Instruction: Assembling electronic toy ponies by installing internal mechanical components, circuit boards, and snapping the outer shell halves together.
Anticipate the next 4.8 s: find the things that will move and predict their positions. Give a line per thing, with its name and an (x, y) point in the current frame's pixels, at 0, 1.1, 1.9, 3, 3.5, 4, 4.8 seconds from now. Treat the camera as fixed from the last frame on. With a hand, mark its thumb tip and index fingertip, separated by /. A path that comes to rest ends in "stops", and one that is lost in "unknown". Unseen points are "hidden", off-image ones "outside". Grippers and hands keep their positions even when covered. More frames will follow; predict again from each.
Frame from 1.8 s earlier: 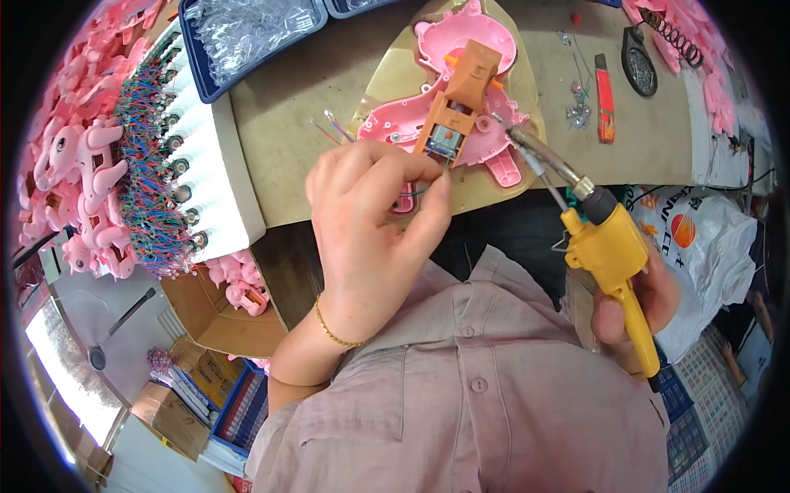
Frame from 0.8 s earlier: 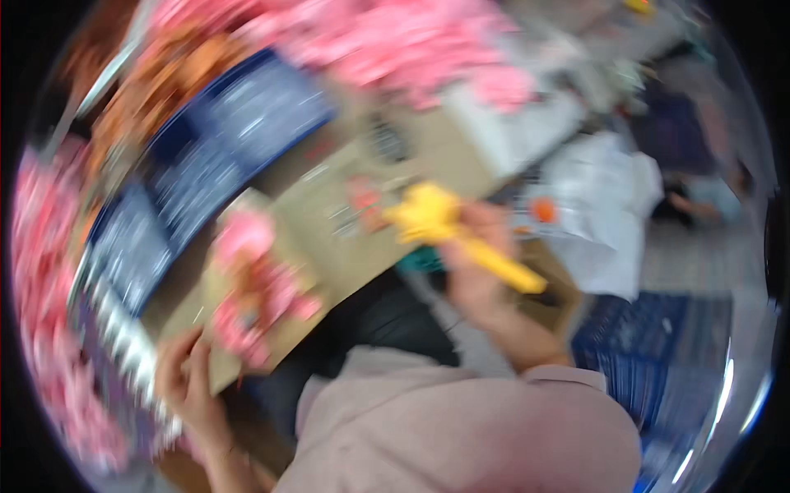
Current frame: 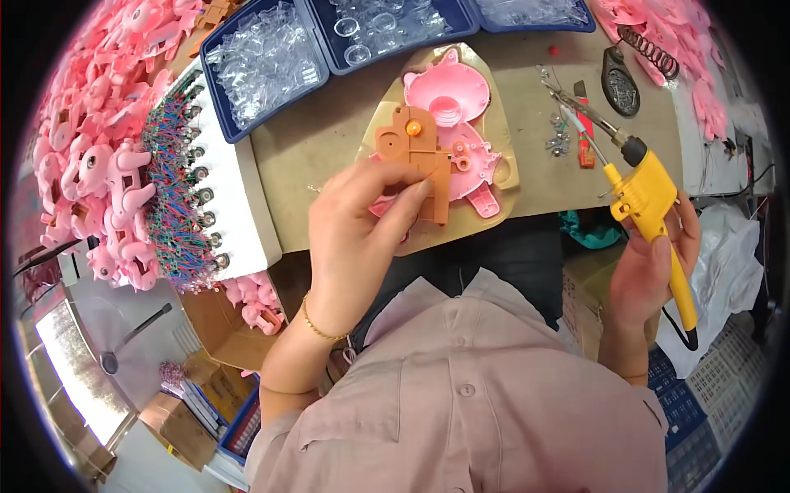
yellow soldering gun: (647, 195) (564, 245) (557, 261) (691, 112) stops
brown gearbox module: (416, 158) (415, 147) (414, 150) (435, 161) (425, 171) (482, 151) hidden
wire harness with circuit board, speaker and LEDs: (370, 203) (325, 192) (323, 196) (366, 220) (383, 243) (342, 150) (357, 151)
left hand: (415, 190)/(414, 175) (436, 183)/(429, 186) (434, 183)/(428, 187) (321, 216)/(323, 198) (375, 225)/(370, 204) (346, 171)/(343, 153) (363, 205)/(353, 199)
right hand: (663, 239)/(678, 189) (560, 311)/(608, 256) (547, 310)/(597, 274) (643, 154)/(637, 137) (429, 139)/(424, 127) (527, 134)/(540, 123) (394, 196)/(392, 183)

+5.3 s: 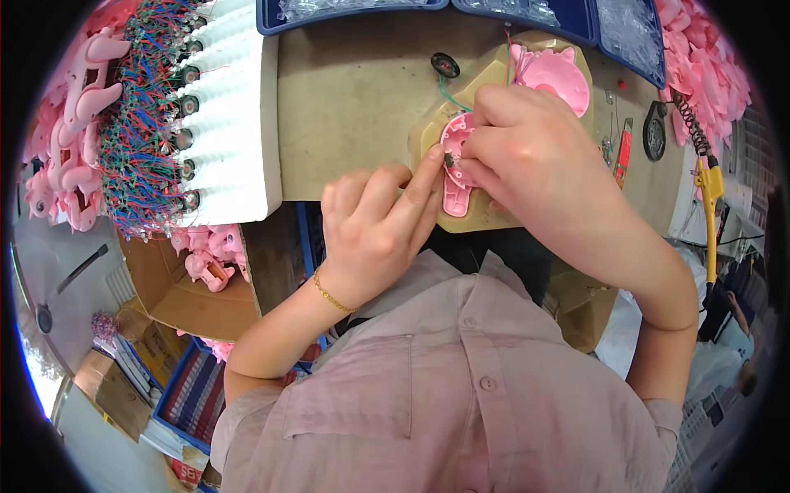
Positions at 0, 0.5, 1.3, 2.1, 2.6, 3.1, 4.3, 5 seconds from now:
brown gearbox module: hidden (529, 187) (535, 171) (514, 222) (514, 222) (514, 222) (510, 209) (512, 160)
wire harness with circuit board, speaker and LEDs: (453, 101) (438, 74) (505, 103) (488, 83) (526, 123) (503, 109) (483, 111) (459, 101)
left hand: (425, 191)/(440, 153) (416, 205)/(437, 153) (500, 97)/(486, 87) (517, 75)/(513, 83) (518, 135)/(530, 91) (497, 114)/(490, 97) (481, 76)/(472, 78) (433, 198)/(460, 167)
right hand: (480, 166)/(494, 158) (459, 147)/(460, 107) (568, 170)/(572, 157) (573, 160)/(579, 148) (588, 190)/(579, 170) (513, 155)/(512, 138) (511, 253)/(539, 195) (549, 191)/(524, 125)

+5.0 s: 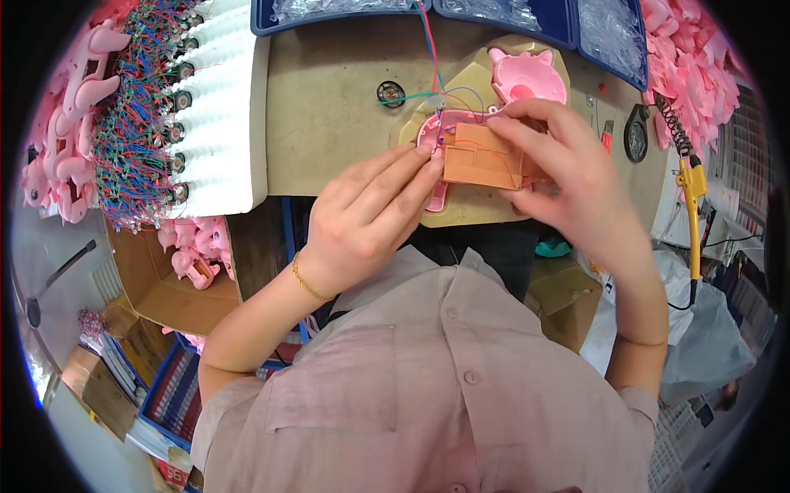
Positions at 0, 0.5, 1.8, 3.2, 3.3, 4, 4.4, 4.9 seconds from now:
brown gearbox module: (488, 158) (490, 154) (513, 152) stops
wire harness with circuit board, speaker and LEDs: (438, 101) (436, 100) (475, 87) (525, 154) stops
left hand: (412, 194)/(437, 163) (403, 203)/(426, 161) (466, 127)/(451, 108) (466, 159)/(484, 140) (468, 161)/(488, 141) (477, 171)/(496, 148) (479, 168)/(498, 148) (481, 161)/(496, 147)
right hand: (526, 189)/(500, 124) (519, 184)/(517, 124) (523, 76)/(508, 58) (539, 117)/(550, 109) (539, 117)/(551, 109) (534, 112)/(535, 95) (534, 107)/(533, 92) (530, 102)/(533, 93)

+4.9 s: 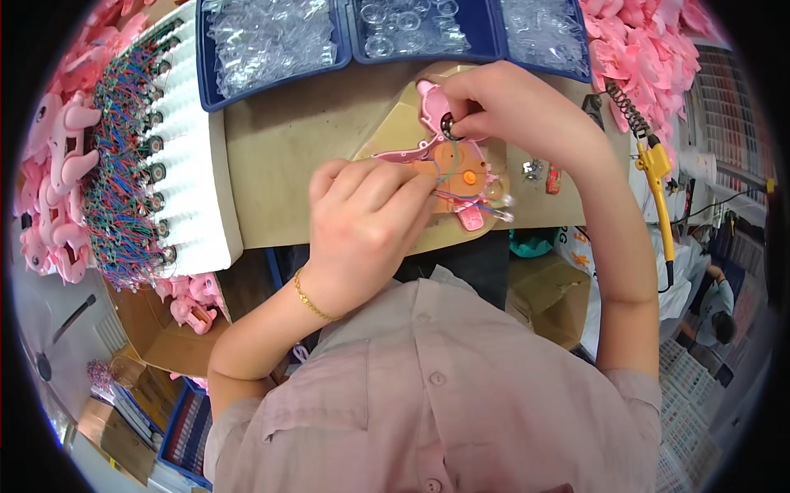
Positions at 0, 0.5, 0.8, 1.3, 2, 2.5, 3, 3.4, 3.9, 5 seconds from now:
wire harness with circuit board, speaker and LEDs: (442, 185) (448, 187) (478, 157) (439, 186) (433, 182) (432, 180) (435, 182) (425, 184) stops
left hand: (419, 194)/(428, 180) (415, 210)/(425, 188) (424, 216)/(429, 198) (409, 217)/(422, 196) (423, 237)/(453, 203) (423, 242)/(438, 213) (428, 240)/(443, 210) (425, 253)/(449, 217) unknown
right hand: (464, 124)/(466, 115) (480, 245)/(482, 214) (451, 245)/(454, 239) (525, 193)/(525, 179) (499, 172)/(504, 167) (490, 184)/(490, 171) (495, 177)/(502, 165) (485, 72)/(491, 59) (497, 64)/(503, 50) (528, 179)/(534, 159)

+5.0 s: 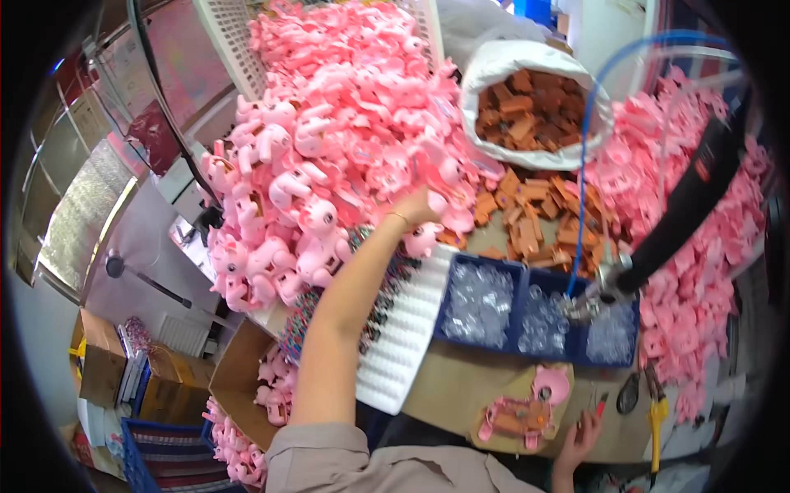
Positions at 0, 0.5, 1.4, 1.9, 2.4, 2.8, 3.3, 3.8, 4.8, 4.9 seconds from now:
pink pony shell half with blue linkage: (434, 179) (380, 365) (508, 408) (469, 369) (504, 389) (506, 397) (505, 400) (507, 400) (546, 407) (545, 406)
clear plastic dome: hidden (559, 436) (554, 428) stops
left hand: (434, 219)/(431, 193) (373, 324)/(407, 308) (451, 364)/(485, 370) (466, 384)/(472, 369) (502, 412)/(502, 395) (503, 425)/(503, 409) (503, 422)/(503, 407) (505, 423)/(507, 403) (502, 424)/(519, 411) (502, 428)/(519, 414)
right hand: (576, 425)/(583, 412) (556, 443)/(563, 424) (567, 401)/(556, 389) (518, 454)/(510, 445) (527, 432)/(526, 424) (514, 424)/(518, 417) (516, 425)/(522, 419) (516, 421)/(524, 420) (544, 423)/(536, 399) (544, 419)/(536, 396)

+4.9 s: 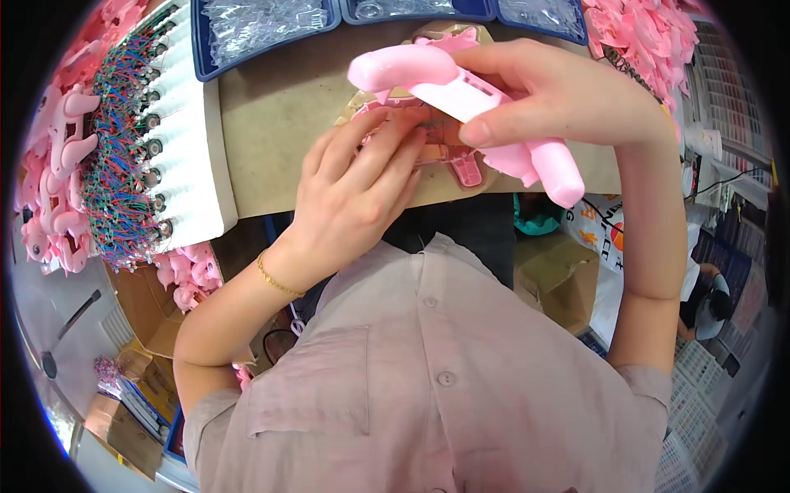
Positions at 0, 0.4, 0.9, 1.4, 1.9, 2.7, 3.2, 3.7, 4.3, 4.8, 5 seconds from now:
wire harness with circuit board, speaker and LEDs: (422, 123) (382, 123) (375, 133) (369, 142) (363, 152) hidden hidden hidden hidden hidden hidden
pink pony shell half with blue linkage: (469, 105) (449, 93) (401, 97) (402, 92) (423, 104) (427, 120) (415, 121) (413, 90) (438, 102) (452, 115) (447, 110)
left hand: (407, 173)/(423, 136) (392, 192)/(430, 142) (391, 193)/(430, 150) (397, 190)/(440, 146) (398, 200)/(441, 156) (365, 246)/(380, 221) (359, 168)/(344, 117) (391, 164)/(372, 68) (374, 154)/(402, 88) (410, 169)/(455, 100) (412, 164)/(443, 99)
right hand: (480, 132)/(444, 93) (422, 94)/(434, 101) (490, 169)/(495, 145) (479, 149)/(485, 132) (422, 99)/(379, 83) (461, 158)/(403, 90) (460, 158)/(403, 92) (377, 171)/(396, 143) (445, 155)/(428, 192) (496, 160)/(501, 133) (497, 154)/(487, 133)

